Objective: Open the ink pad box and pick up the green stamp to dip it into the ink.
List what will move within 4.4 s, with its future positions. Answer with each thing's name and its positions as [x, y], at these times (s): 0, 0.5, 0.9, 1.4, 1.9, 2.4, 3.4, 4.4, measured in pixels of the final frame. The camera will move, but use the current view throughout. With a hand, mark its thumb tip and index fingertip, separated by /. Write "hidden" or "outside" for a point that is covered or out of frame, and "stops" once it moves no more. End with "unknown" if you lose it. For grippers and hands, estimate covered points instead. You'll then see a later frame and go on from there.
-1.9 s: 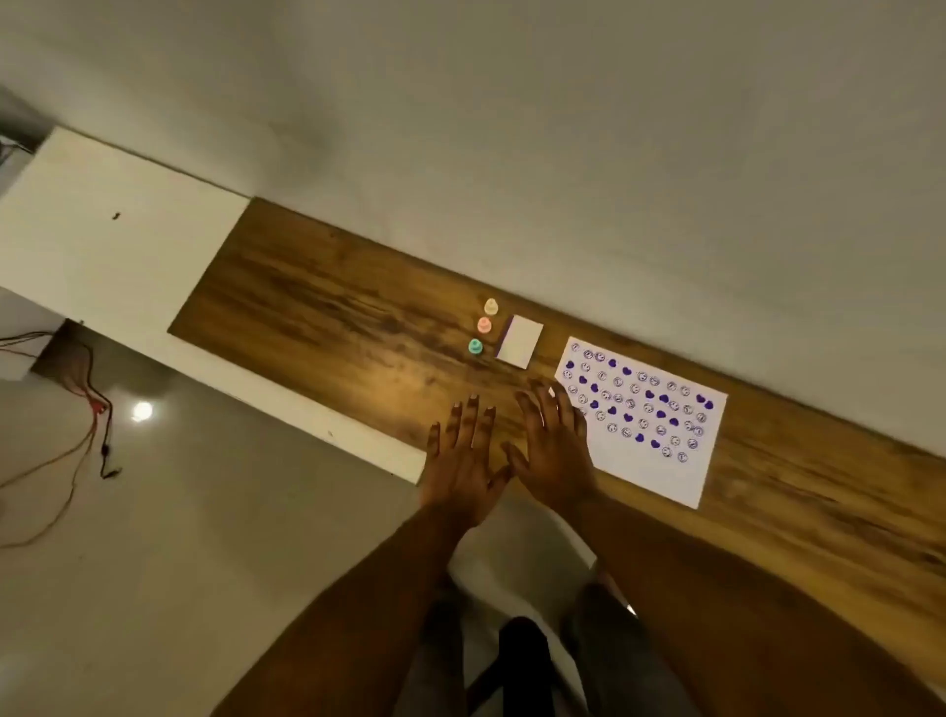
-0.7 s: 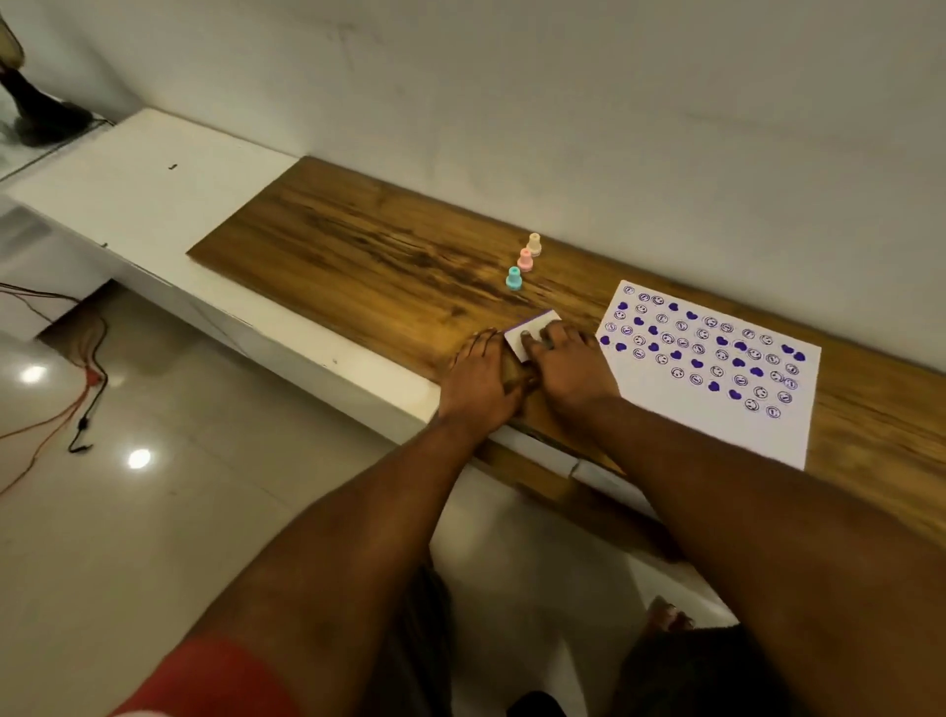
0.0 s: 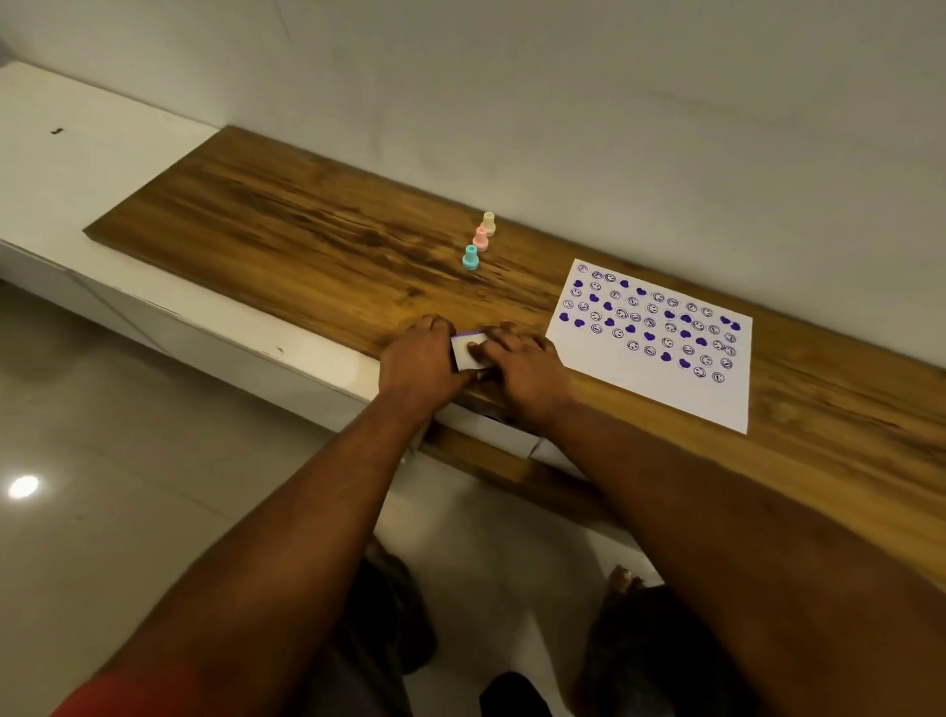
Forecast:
purple ink pad box with white lid: [476, 352] [471, 349] [476, 332] [467, 324] [459, 321] [436, 330] stops
green stamp: [470, 257] [470, 257] [470, 257] [470, 257] [470, 257] [472, 251] [416, 312] [487, 335]
left hand: [481, 368]/[448, 331] [484, 370]/[447, 327] [481, 368]/[439, 320] [481, 367]/[436, 319] [483, 365]/[432, 314] [456, 334]/[409, 296] [415, 329]/[406, 310] [454, 330]/[432, 300]
right hand: [483, 382]/[473, 345] [491, 352]/[474, 331] [482, 305]/[482, 314] [476, 303]/[473, 292] [476, 297]/[476, 287] [463, 254]/[469, 242] [404, 309]/[422, 306] [485, 337]/[489, 326]

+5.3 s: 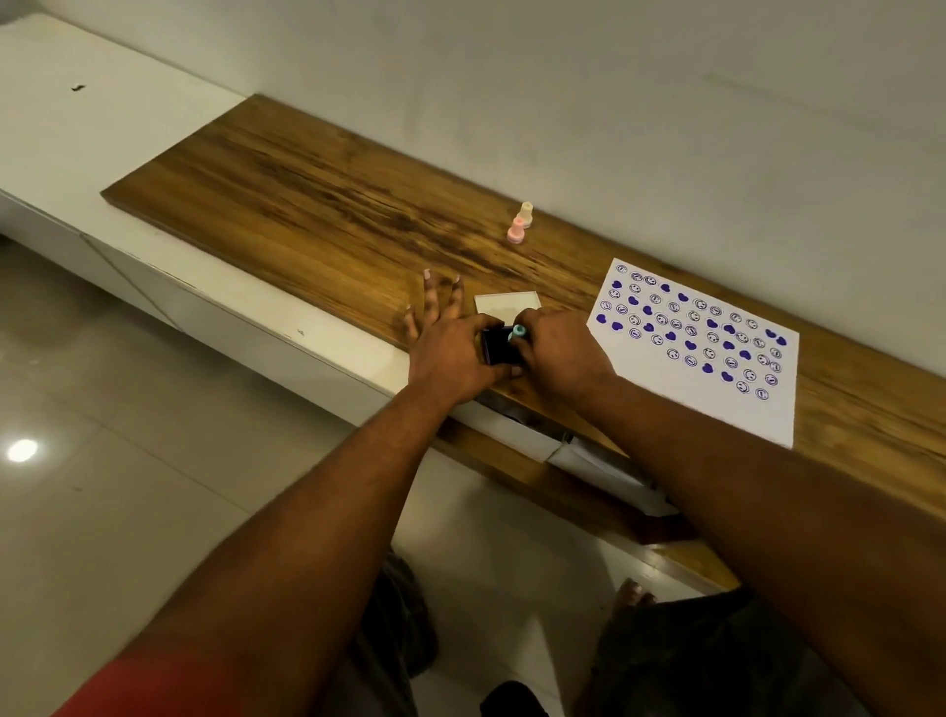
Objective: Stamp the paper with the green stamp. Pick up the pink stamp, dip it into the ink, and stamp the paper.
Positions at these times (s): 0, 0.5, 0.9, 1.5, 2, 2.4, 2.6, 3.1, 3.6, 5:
green stamp: [516, 333] [705, 355] [802, 390] [864, 329] [787, 392] [793, 391] [896, 377] [775, 343] [486, 300] [442, 279]
left hand: [519, 365]/[496, 318] [609, 375]/[575, 303] [790, 417]/[762, 351] [778, 428]/[749, 366] [776, 428]/[746, 363] [777, 429]/[748, 365] [779, 427]/[752, 364] [644, 357]/[608, 300] [465, 342]/[426, 309] [450, 307]/[434, 294]
right hand: [514, 334]/[520, 328] [699, 359]/[702, 349] [799, 399]/[802, 390] [863, 335]/[861, 332] [786, 393]/[792, 381] [789, 394]/[792, 384] [894, 379]/[877, 378] [779, 339]/[770, 344] [484, 300]/[491, 286] [440, 277]/[454, 276]

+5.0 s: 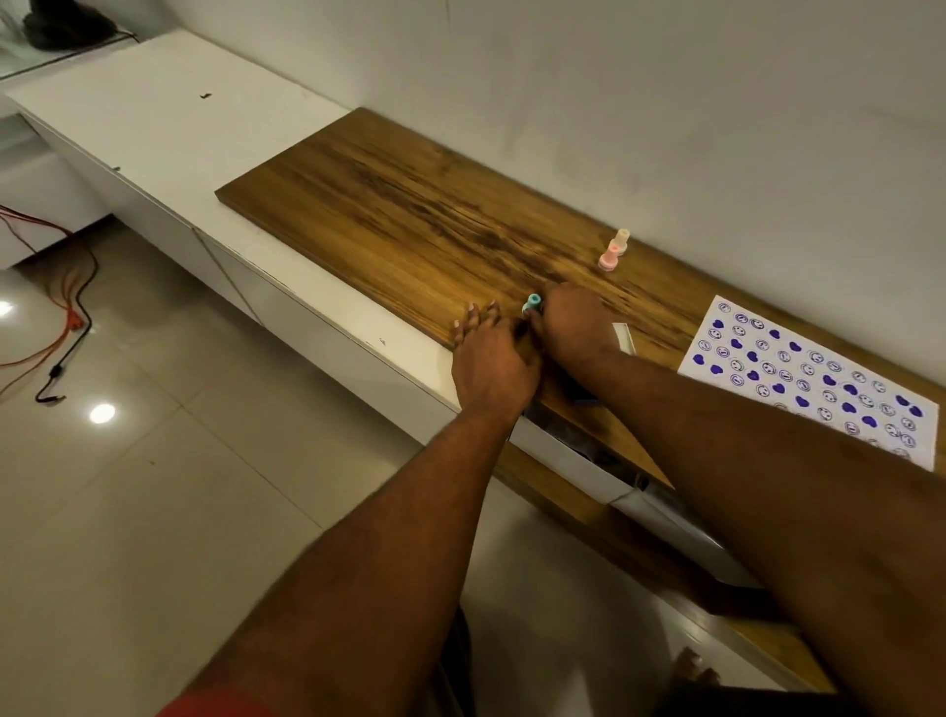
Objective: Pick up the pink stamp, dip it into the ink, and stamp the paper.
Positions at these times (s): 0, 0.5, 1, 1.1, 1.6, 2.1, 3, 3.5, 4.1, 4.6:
pink stamp: [609, 259] [610, 254] [607, 265] [604, 275] [542, 326] [534, 331] [558, 327] [617, 368] [604, 368] [606, 369]
left hand: [538, 333]/[520, 317] [536, 342]/[517, 312] [530, 335]/[515, 305] [526, 333]/[515, 306] [538, 341]/[519, 327] [524, 346]/[516, 332] [538, 349]/[526, 332] [574, 359]/[544, 319] [615, 393]/[590, 350] [615, 393]/[589, 346]
right hand: [530, 300]/[543, 301] [594, 260]/[608, 237] [612, 262]/[614, 259] [605, 269]/[609, 267] [534, 324]/[544, 319] [526, 328]/[536, 317] [557, 329]/[558, 317] [622, 371]/[625, 361] [614, 381]/[616, 368] [615, 374]/[617, 363]

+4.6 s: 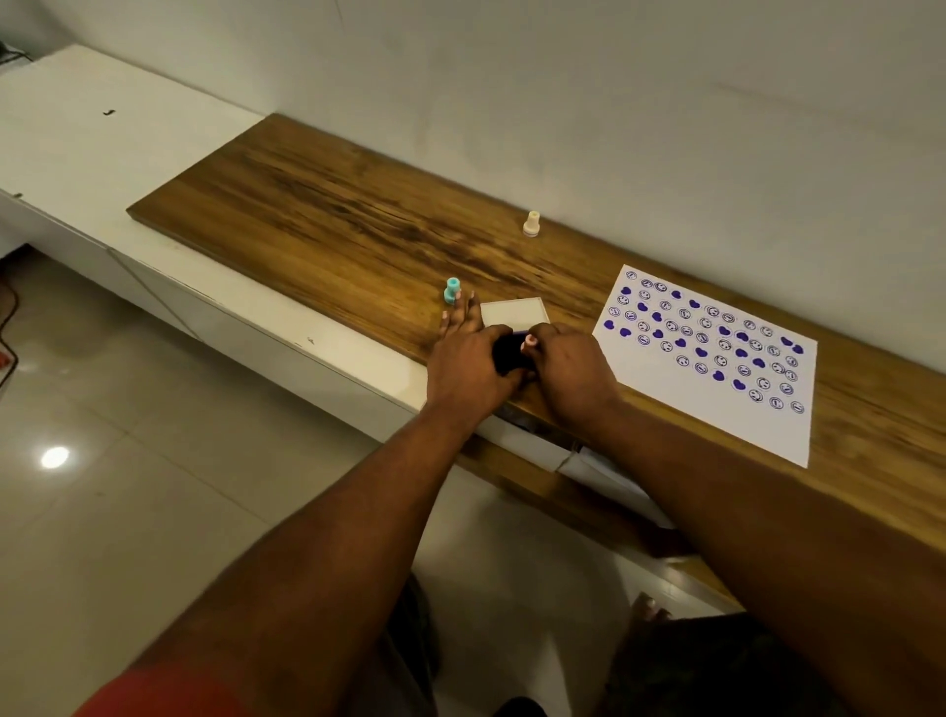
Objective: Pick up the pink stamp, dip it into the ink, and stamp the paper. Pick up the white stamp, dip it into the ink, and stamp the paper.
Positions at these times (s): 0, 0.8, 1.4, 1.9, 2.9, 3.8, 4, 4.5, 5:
pink stamp: [529, 343] [637, 329] [629, 269] [608, 329] [689, 326] [450, 314] [450, 322] [447, 321] [428, 300]
left hand: [531, 363]/[506, 323] [621, 389]/[603, 343] [623, 396]/[609, 358] [626, 398]/[610, 359] [626, 399]/[610, 351] [448, 331]/[437, 330] [446, 329]/[437, 327] [447, 328]/[437, 327] [436, 303]/[412, 295]
right hand: [529, 345]/[533, 336] [637, 330]/[637, 325] [636, 261]/[628, 267] [608, 327]/[609, 325] [687, 319]/[684, 323] [450, 314]/[453, 298] [446, 320]/[450, 309] [444, 321]/[452, 309] [541, 252]/[548, 234]

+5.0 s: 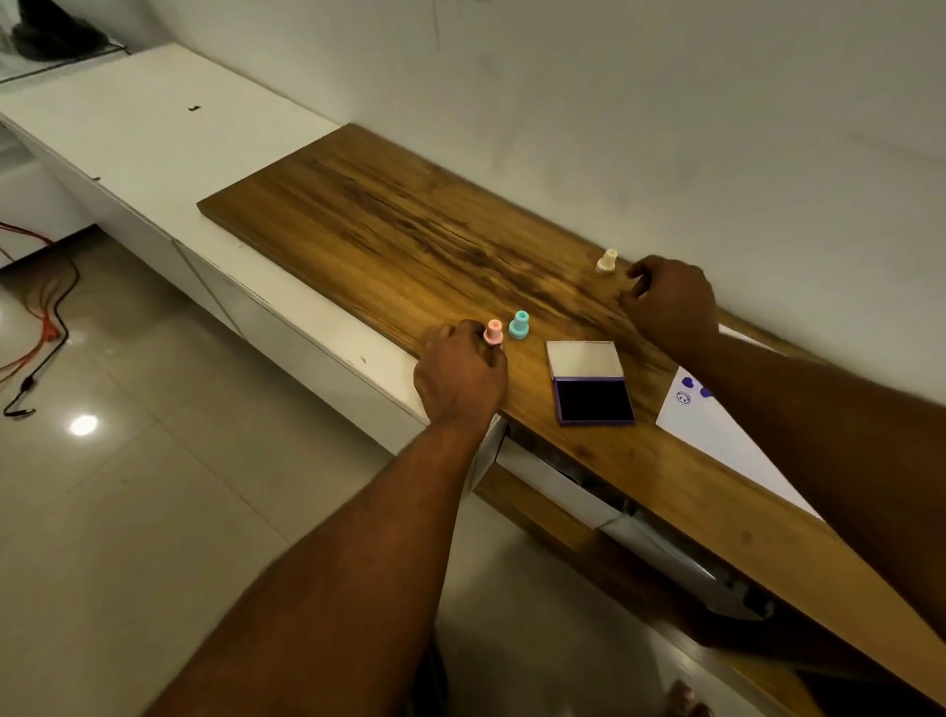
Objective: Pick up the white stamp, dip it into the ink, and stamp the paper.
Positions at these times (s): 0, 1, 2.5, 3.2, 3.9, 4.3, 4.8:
white stamp: [608, 260] [600, 346] [591, 378] [604, 393] [605, 369] [591, 391] [724, 392]
left hand: [503, 336]/[476, 323] [538, 368]/[514, 334] [536, 387]/[516, 365] [594, 416]/[568, 358] [588, 416]/[565, 369] [591, 417]/[563, 373] [655, 428]/[626, 360]
right hand: [620, 293]/[629, 275] [591, 347]/[602, 340] [590, 384]/[596, 364] [606, 393]/[612, 378] [607, 364]/[609, 360] [597, 391]/[597, 386] [724, 389]/[734, 385]

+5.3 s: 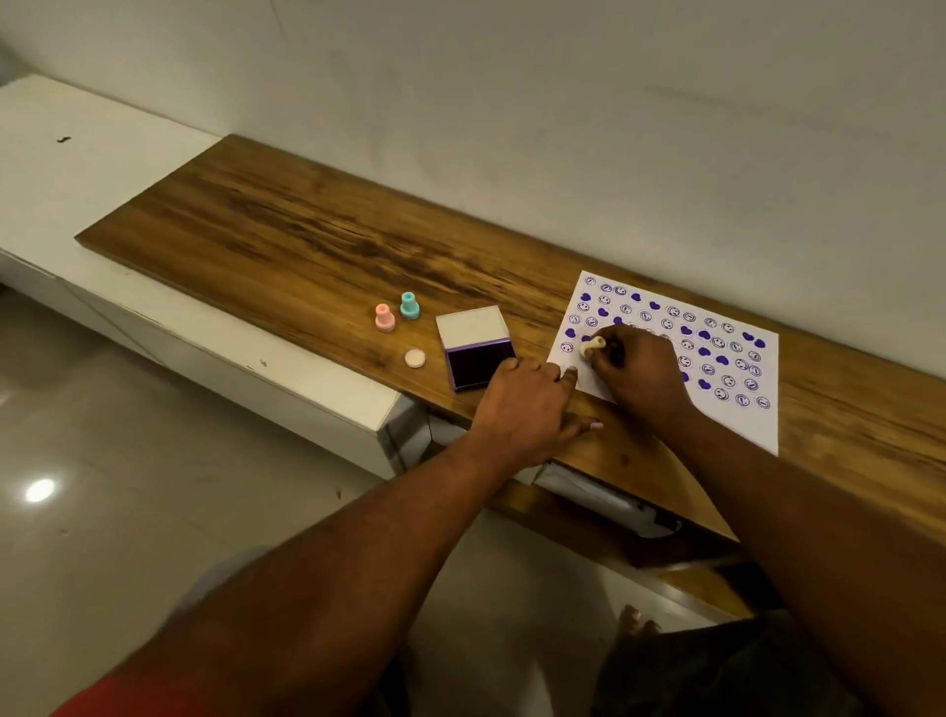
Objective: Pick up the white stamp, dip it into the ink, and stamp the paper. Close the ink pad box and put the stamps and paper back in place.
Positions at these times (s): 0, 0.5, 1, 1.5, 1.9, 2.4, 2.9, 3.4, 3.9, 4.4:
white stamp: [591, 346] [606, 288] [587, 344] [589, 344] [639, 321] [553, 307] [417, 347] stops
left hand: [595, 418]/[565, 364] [589, 414]/[563, 369] [590, 411]/[559, 375] [591, 413]/[561, 371] [595, 412]/[565, 368] [520, 362]/[496, 335] [418, 360]/[390, 340] [419, 358]/[404, 345] [407, 362]/[405, 353] [416, 358]/[401, 353]
right hand: [588, 347]/[593, 339] [605, 286]/[609, 289] [582, 344]/[591, 329] [583, 338]/[594, 328] [633, 323]/[628, 334] [547, 307]/[559, 307] [417, 353]/[420, 335] [416, 355]/[419, 342] [408, 347]/[420, 339] [413, 347]/[422, 326]

